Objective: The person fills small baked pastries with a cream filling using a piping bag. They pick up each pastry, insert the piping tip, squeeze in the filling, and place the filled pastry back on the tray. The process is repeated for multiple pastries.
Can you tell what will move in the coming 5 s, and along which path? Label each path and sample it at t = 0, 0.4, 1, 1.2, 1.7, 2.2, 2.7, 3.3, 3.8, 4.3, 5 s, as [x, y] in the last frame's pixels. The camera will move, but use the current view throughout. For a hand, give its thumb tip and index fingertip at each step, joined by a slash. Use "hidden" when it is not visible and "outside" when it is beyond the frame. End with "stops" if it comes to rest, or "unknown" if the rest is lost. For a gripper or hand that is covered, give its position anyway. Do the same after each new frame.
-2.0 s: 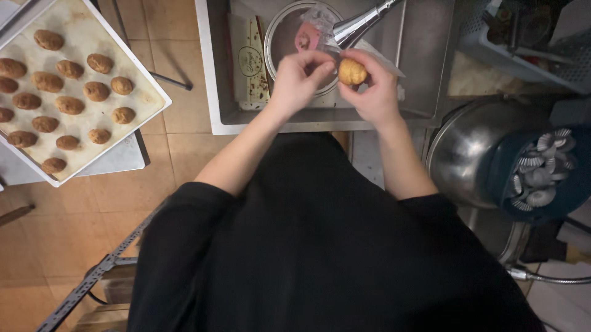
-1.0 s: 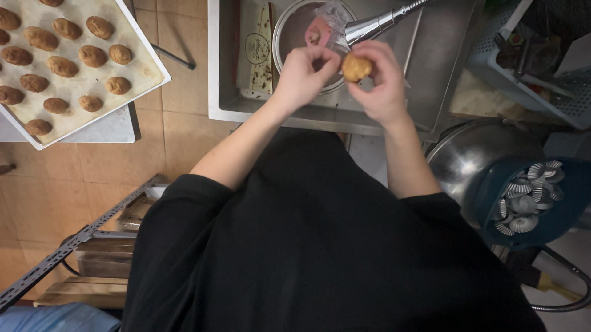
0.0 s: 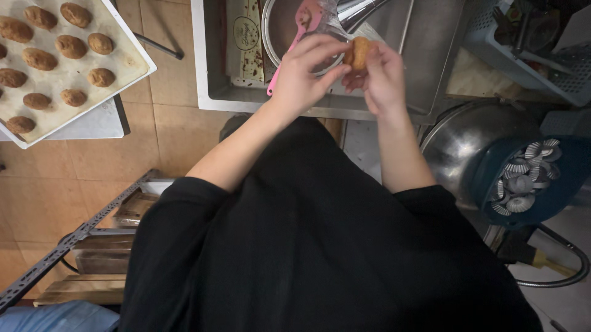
small golden baked pastry: [359, 53] [355, 54] [362, 51] [362, 54] [360, 57] [361, 61] [366, 60] [365, 54] [360, 52] [368, 45] [361, 40]
left hand: [346, 69]/[346, 50] [339, 64]/[336, 57] [339, 54]/[338, 48] [342, 58]/[341, 54] [340, 54]/[341, 47] [338, 57]/[338, 50] [352, 63]/[354, 50] [347, 70]/[346, 58] [344, 69]/[342, 62] [338, 54]/[337, 48] [337, 49]/[334, 43]
right hand: [376, 47]/[355, 48] [354, 55]/[354, 48] [357, 51]/[363, 46] [353, 59]/[364, 50] [348, 66]/[365, 46] [349, 73]/[366, 49] [358, 68]/[368, 49] [384, 47]/[360, 56] [373, 50]/[358, 51] [383, 41]/[365, 41] [384, 33]/[355, 38]

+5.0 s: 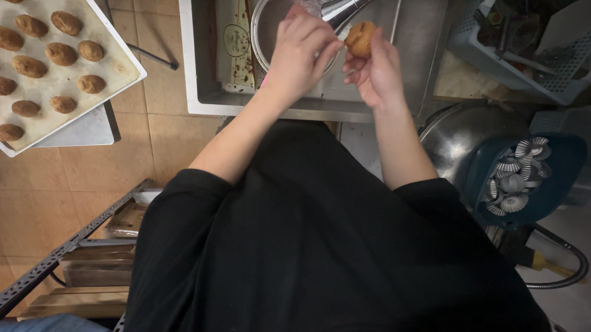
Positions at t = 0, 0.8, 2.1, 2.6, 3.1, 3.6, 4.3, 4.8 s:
small golden baked pastry: [361, 39] [356, 41] [365, 45] [357, 36] [359, 46] [356, 48] [370, 45] [366, 53]
left hand: [340, 45]/[337, 39] [341, 47]/[339, 40] [340, 53]/[348, 35] [336, 43]/[338, 28] [335, 50]/[338, 34] [340, 49]/[339, 38] [347, 48]/[346, 39] [352, 53]/[352, 44]
right hand: [383, 30]/[355, 37] [365, 38]/[357, 43] [388, 33]/[358, 46] [367, 49]/[359, 21] [373, 60]/[356, 23] [359, 69]/[358, 27] [364, 66]/[378, 26] [356, 72]/[366, 33]

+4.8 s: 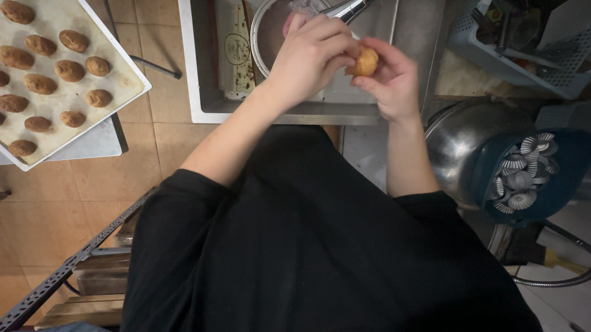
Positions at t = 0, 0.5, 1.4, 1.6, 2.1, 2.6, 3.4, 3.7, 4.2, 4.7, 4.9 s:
small golden baked pastry: [365, 62] [369, 56] [368, 54] [369, 55] [376, 57] [362, 67] [317, 78] [321, 75] [331, 63] [218, 91] [164, 113]
left hand: [351, 62]/[350, 54] [337, 56]/[342, 49] [352, 60]/[357, 47] [353, 60]/[354, 52] [356, 64]/[357, 52] [348, 71]/[345, 63] [302, 83]/[296, 76] [291, 77]/[289, 70] [285, 79]/[287, 57] [199, 116]/[192, 108] [149, 137]/[137, 131]
right hand: [355, 80]/[365, 41] [364, 73]/[373, 38] [368, 66]/[362, 38] [364, 69]/[366, 37] [368, 71]/[374, 40] [358, 80]/[361, 48] [312, 91]/[323, 60] [319, 85]/[327, 59] [349, 58]/[327, 58] [244, 74]/[224, 73] [188, 96]/[178, 101]

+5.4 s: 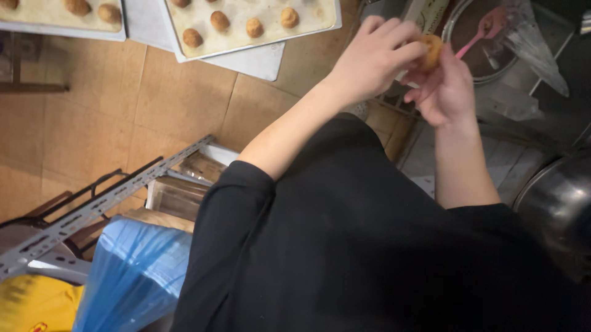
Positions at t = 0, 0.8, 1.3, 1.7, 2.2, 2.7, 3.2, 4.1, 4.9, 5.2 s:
small golden baked pastry: [428, 53] outside outside outside [525, 8] [281, 53] [249, 26] [248, 76] stops
small golden baked pastry: [192, 38] [192, 38] [192, 38] [192, 38] [192, 38] [192, 38] [192, 38] [223, 87] [224, 86] [261, 77]
left hand: [411, 67]/[422, 55] outside outside [565, 23]/outside [415, 59]/[423, 43] [222, 117]/[207, 105] [178, 122]/[184, 121] [198, 105]/[194, 99] [218, 80]/[220, 79] [257, 75]/[258, 75]
right hand: [455, 44]/[422, 46] outside/[581, 29] outside outside [498, 29]/outside [290, 64]/[286, 42] [258, 36]/[262, 17] [237, 99]/[225, 79] [231, 97]/[230, 78] [255, 86]/[266, 65]

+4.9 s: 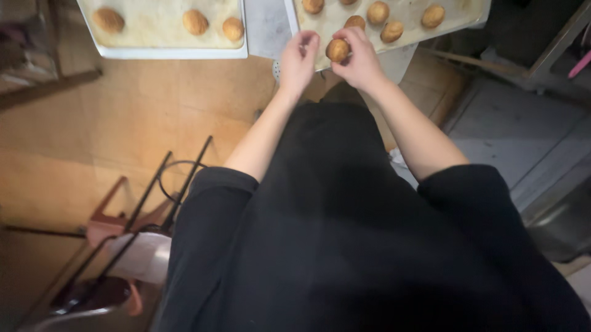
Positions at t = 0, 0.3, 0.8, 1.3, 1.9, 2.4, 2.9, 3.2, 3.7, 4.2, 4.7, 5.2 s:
small golden baked pastry: [338, 50] [423, 38] outside outside outside outside outside outside outside outside outside outside
left hand: [318, 41]/[316, 38] [397, 33]/[394, 33] outside outside outside outside outside outside outside outside outside outside
right hand: [334, 62]/[336, 37] [395, 50]/[420, 19] outside outside outside outside outside outside outside outside outside outside

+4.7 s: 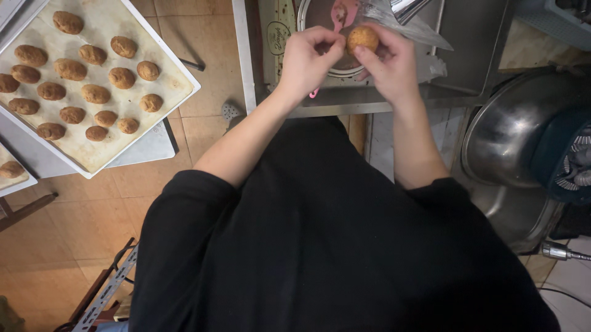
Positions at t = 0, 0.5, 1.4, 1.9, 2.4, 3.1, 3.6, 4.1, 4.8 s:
small golden baked pastry: [362, 41] [376, 42] [373, 33] [377, 34] [379, 35] [222, 102] [97, 174] stops
left hand: [341, 46]/[341, 41] [349, 50]/[351, 41] [353, 45]/[352, 37] [352, 44]/[350, 40] [351, 50]/[355, 38] [171, 145]/[158, 133] [113, 201]/[106, 199] [117, 220]/[122, 218] [91, 262]/[100, 260]
right hand: [359, 50]/[361, 26] [385, 38]/[371, 35] [390, 31]/[363, 35] [391, 34]/[370, 34] [392, 37]/[380, 22] [229, 105]/[224, 86] [109, 173]/[97, 163] [99, 167]/[100, 163] [43, 218]/[60, 214]

